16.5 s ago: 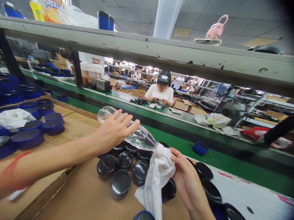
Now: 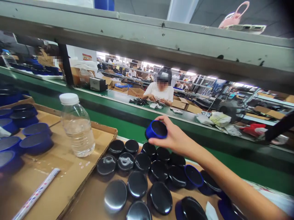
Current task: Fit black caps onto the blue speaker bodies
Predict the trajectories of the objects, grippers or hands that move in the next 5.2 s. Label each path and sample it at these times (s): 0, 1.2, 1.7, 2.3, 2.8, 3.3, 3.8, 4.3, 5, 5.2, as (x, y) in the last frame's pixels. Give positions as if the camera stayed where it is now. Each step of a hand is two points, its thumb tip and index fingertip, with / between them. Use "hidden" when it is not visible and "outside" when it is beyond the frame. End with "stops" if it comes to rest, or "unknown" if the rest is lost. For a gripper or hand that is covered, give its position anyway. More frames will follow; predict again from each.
blue speaker with black cap: (156, 130) hidden hidden (222, 194) (202, 171) (179, 142) (185, 141) stops
blue speaker with black cap: (177, 160) (177, 160) (177, 160) (177, 160) (177, 160) (177, 160) (185, 152) (186, 190) (197, 197) (198, 197)

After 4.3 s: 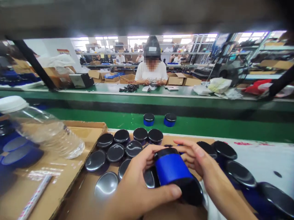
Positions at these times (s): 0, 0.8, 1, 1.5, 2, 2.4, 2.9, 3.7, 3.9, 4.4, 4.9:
blue speaker with black cap: (172, 169) (180, 177) (180, 176) (179, 177) (180, 180) (181, 181) (184, 191) (185, 195) (188, 197) (185, 182) (187, 187)
left hand: (185, 197)/(170, 151) (177, 197)/(167, 163) (181, 200)/(167, 163) outside/(170, 166) (180, 209)/(167, 166) (182, 219)/(167, 162) (193, 219)/(190, 179) outside/(194, 176) outside/(198, 177) (177, 188)/(184, 157) (180, 191)/(183, 160)
right hand: (191, 147)/(174, 143) (164, 198)/(168, 147) (167, 196)/(169, 147) (188, 159)/(170, 149) (202, 157)/(170, 155) (207, 173)/(181, 140) unknown

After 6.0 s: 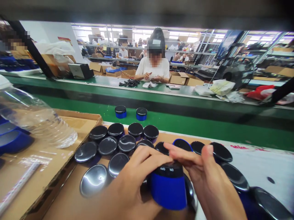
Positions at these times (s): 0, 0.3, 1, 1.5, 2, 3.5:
blue speaker with black cap: (168, 185) (171, 194) (171, 194) (165, 181) (169, 192) (180, 206)
left hand: (166, 197)/(180, 168) (169, 199)/(183, 174) (163, 194)/(179, 167) (154, 185)/(172, 162) (162, 196)/(177, 168) (179, 202)/(192, 190)
right hand: (200, 145)/(171, 153) (176, 155)/(160, 154) (174, 171)/(170, 172) (188, 163)/(170, 150) (171, 177)/(163, 164) unknown

